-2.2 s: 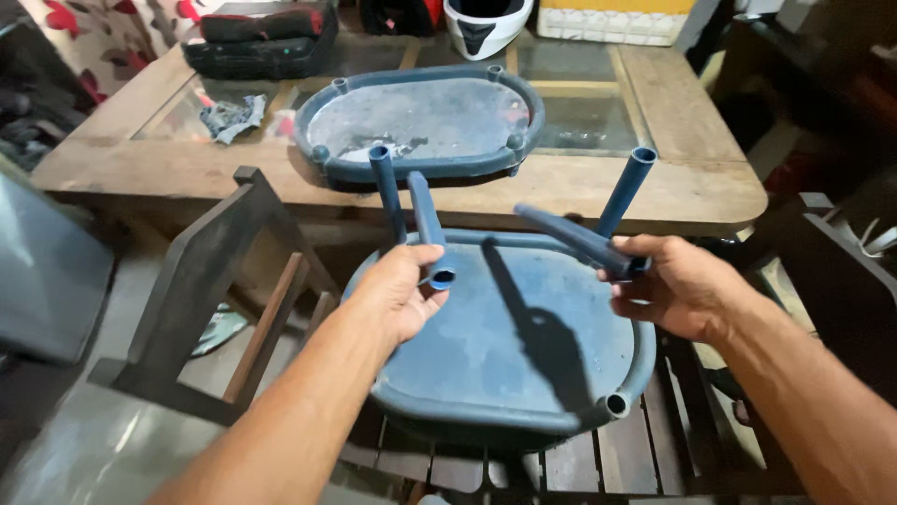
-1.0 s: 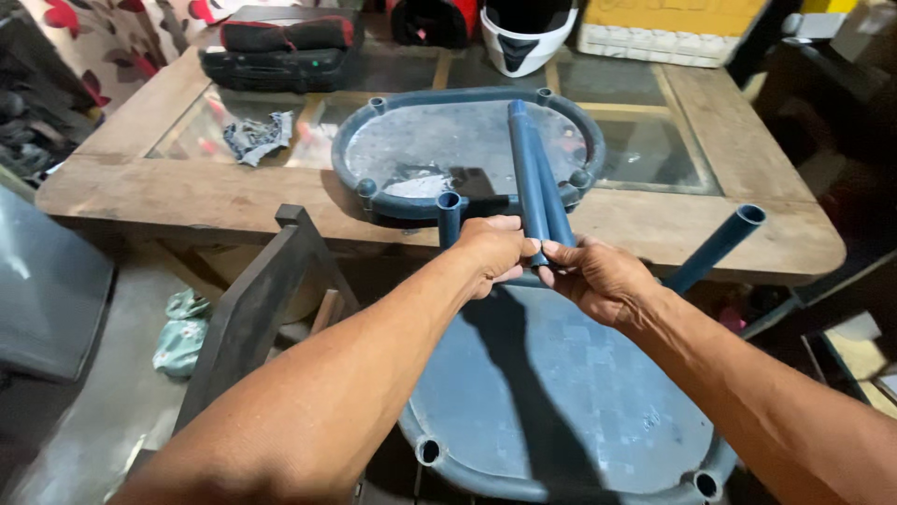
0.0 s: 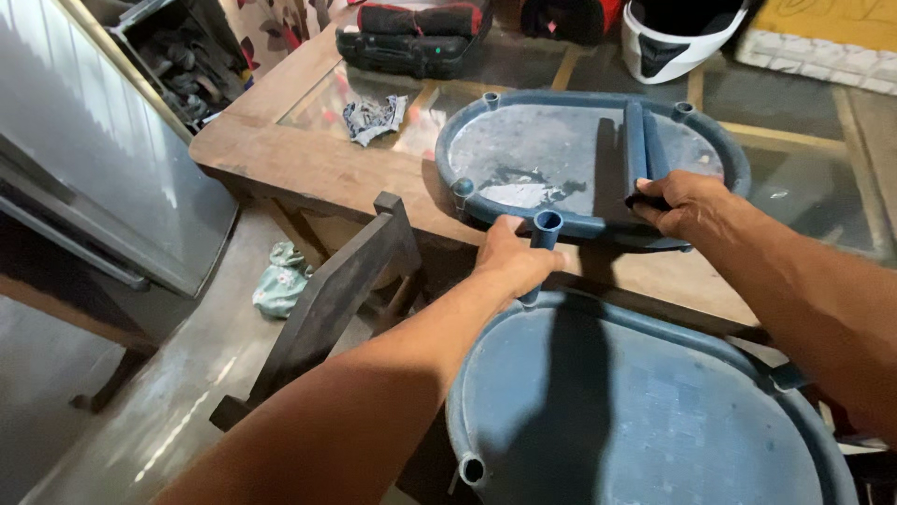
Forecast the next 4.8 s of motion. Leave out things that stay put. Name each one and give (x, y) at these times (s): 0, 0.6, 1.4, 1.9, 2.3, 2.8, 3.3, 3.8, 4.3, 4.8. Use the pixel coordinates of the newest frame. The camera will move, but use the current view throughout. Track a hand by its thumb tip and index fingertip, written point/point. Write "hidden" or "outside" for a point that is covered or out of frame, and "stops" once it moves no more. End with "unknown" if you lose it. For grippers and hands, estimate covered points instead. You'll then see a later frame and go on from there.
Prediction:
blue plastic tube: (635, 151) (556, 174) stops
blue plastic tube: (656, 154) (633, 166) (635, 188) stops
blue plastic tube: (540, 255) (541, 253) (537, 269) (538, 271) (546, 274) (552, 274) (548, 276) (540, 276) (551, 272) (551, 282)
blue plastic tube: (790, 376) (790, 376) (790, 376) outside outside outside outside outside (764, 377) (675, 361)
left hand: (561, 258)/(521, 222) (562, 237)/(535, 228) (574, 235)/(552, 222) (581, 222)/(552, 219) (593, 224)/(574, 236) (597, 228)/(579, 243) (591, 230)/(576, 241) (579, 232)/(562, 239) (585, 254)/(574, 237) (576, 269)/(573, 247)
right hand: (642, 181)/(648, 189) (642, 187)/(645, 183) outside outside outside outside (892, 330)/outside outside (725, 287)/(734, 327) (646, 348)/(678, 293)

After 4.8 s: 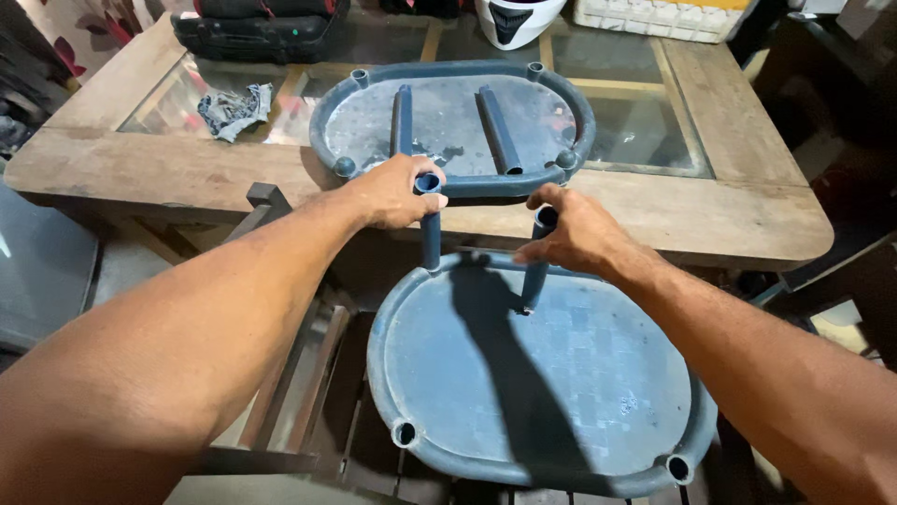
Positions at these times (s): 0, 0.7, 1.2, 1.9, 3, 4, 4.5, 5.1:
blue plastic tube: (429, 224) (429, 182) (391, 102) (449, 115) (456, 119) (456, 119) hidden hidden
blue plastic tube: (538, 262) (547, 261) (540, 251) (566, 84) (515, 116) (515, 116) hidden hidden
blue oval plastic tray: (541, 373) (541, 373) (541, 373) (541, 373) (541, 373) (541, 373) (527, 370) (515, 373)
left hand: (446, 206)/(440, 187) (460, 127)/(431, 129) (347, 93)/(353, 111) (455, 141)/(444, 142) (422, 247)/(416, 255) (407, 404)/(402, 425) (398, 418)/(390, 431) (390, 439)/(379, 441)
right hand: (518, 260)/(536, 208) (535, 248)/(561, 235) (594, 199)/(596, 223) (568, 128)/(574, 137) (566, 234)/(572, 232) (574, 464)/(606, 429) (658, 463)/(674, 445) (637, 479)/(650, 455)

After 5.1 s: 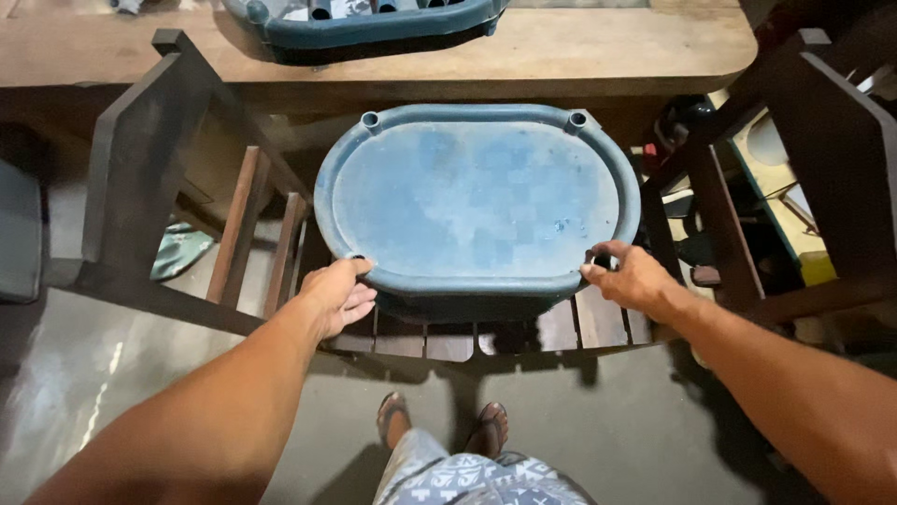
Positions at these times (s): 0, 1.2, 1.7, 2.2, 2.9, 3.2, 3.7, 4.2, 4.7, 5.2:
blue oval plastic tray: (476, 199) (482, 182) (489, 186) (488, 186) (487, 190) (484, 190) (482, 190) (491, 194) (496, 188) (492, 181)
left hand: (368, 263)/(359, 273) (391, 279)/(371, 269) (413, 280)/(403, 262) (408, 270)/(408, 265) (415, 282)/(400, 268) (407, 277)/(410, 274) (395, 295)/(382, 266) (431, 333)/(406, 326) (604, 325)/(570, 300) (619, 305)/(587, 282)
right hand: (585, 270)/(597, 257) (413, 237)/(405, 250) (407, 242)/(406, 257) (412, 244)/(409, 257) (428, 247)/(418, 261) (429, 246)/(419, 259) (426, 250)/(422, 262) (588, 272)/(587, 282) (638, 238)/(636, 254) (626, 228)/(630, 250)

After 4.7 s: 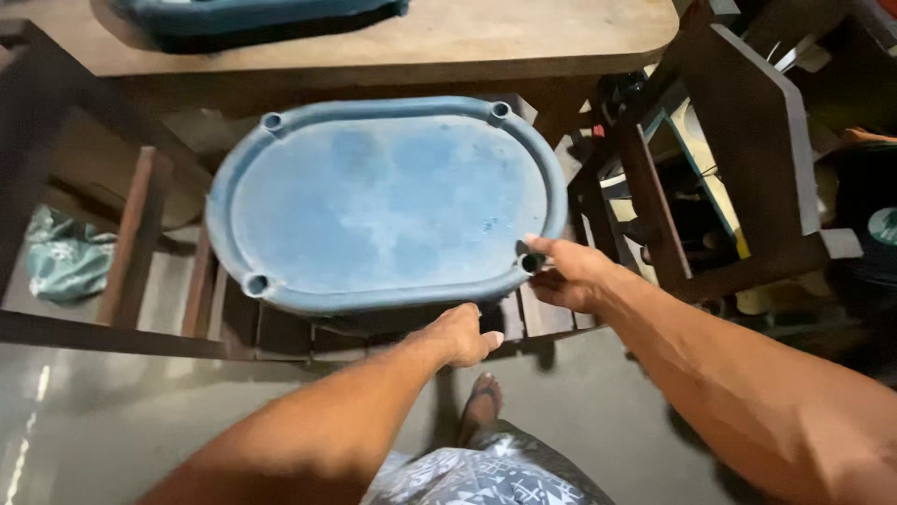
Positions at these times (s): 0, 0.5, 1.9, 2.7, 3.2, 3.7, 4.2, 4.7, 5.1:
blue oval plastic tray: (387, 203) (373, 200) (376, 186) (384, 197) (408, 211) (389, 201) (408, 209) (401, 206) (402, 204)
left hand: (500, 341)/(471, 315) (523, 312)/(494, 290) (507, 318)/(487, 299) (384, 371)/(367, 353) (262, 160)/(261, 180) (212, 125)/(226, 153) (251, 137)/(264, 165) (274, 143)/(293, 167) (279, 144)/(298, 168)
right hand: (532, 244)/(532, 260) (512, 238)/(521, 259) (516, 222)/(518, 242) (493, 237)/(498, 254) (521, 242)/(526, 257) (410, 147)/(447, 127) (261, 139)/(275, 103) (238, 148)/(262, 118) (218, 138)/(269, 126)

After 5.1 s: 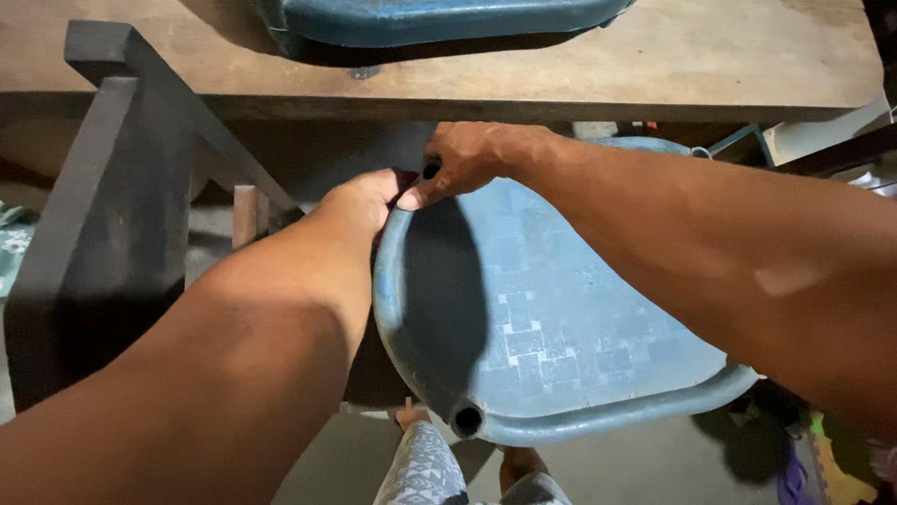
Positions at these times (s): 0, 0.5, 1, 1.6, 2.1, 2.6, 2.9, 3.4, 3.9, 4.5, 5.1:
blue oval plastic tray: (575, 285) (572, 280) (592, 289) (561, 295) (586, 294) (621, 295) (616, 306) (573, 286) (619, 269) (603, 159) outside
left hand: (404, 171)/(417, 198) (404, 164)/(418, 195) (448, 171)/(429, 200) (625, 193)/(613, 148) (740, 218)/(736, 156) (748, 227)/(699, 183) (766, 226)/(720, 184) (788, 188)/(734, 126) (462, 339)/(371, 308) (454, 328)/(390, 327) outside
right hand: (406, 212)/(448, 185) (407, 189)/(441, 166) (485, 202)/(504, 165) (730, 299)/(791, 283) (757, 305)/(729, 310) (786, 315)/(753, 336) (785, 316)/(749, 329) (800, 301)/(758, 314) (856, 306)/(788, 314) outside/(814, 217) (873, 163)/(759, 198)

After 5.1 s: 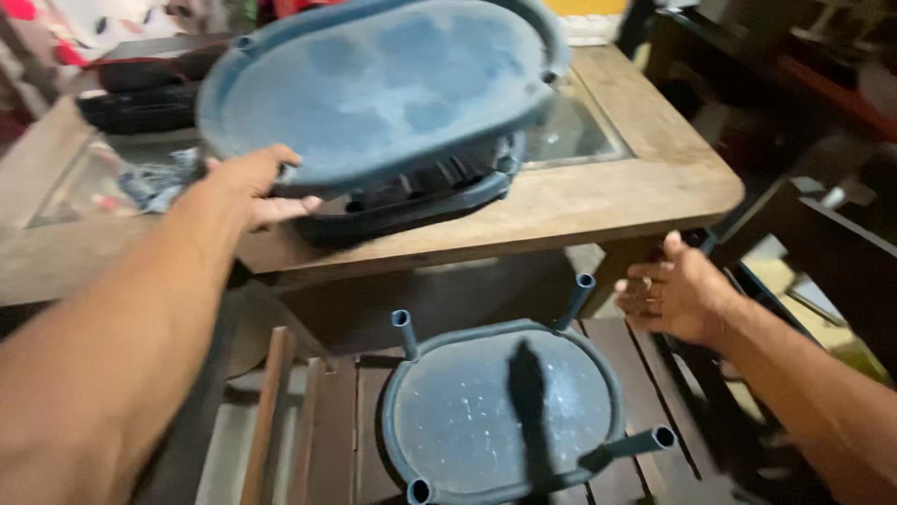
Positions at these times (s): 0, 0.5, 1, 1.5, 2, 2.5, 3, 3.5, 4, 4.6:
blue oval plastic tray: (381, 91) (368, 118) (365, 117) (375, 126) (375, 126) (375, 126) hidden hidden hidden hidden
left hand: (295, 157)/(279, 160) (301, 155)/(294, 163) (289, 145)/(272, 161) (372, 292)/(339, 288) (456, 488)/(427, 460) (425, 482)/(414, 466) (440, 495)/(412, 462) (425, 490)/(415, 462) (441, 493)/(421, 468) (453, 492)/(429, 482)
right hand: (673, 235)/(630, 273) (710, 330)/(684, 356) (667, 354)/(657, 378) (652, 389)/(654, 409) (641, 398)/(651, 405) (643, 420)/(653, 419) (642, 421)/(650, 422) (641, 442)/(649, 412) (639, 443)/(648, 416) (651, 445)/(643, 424)

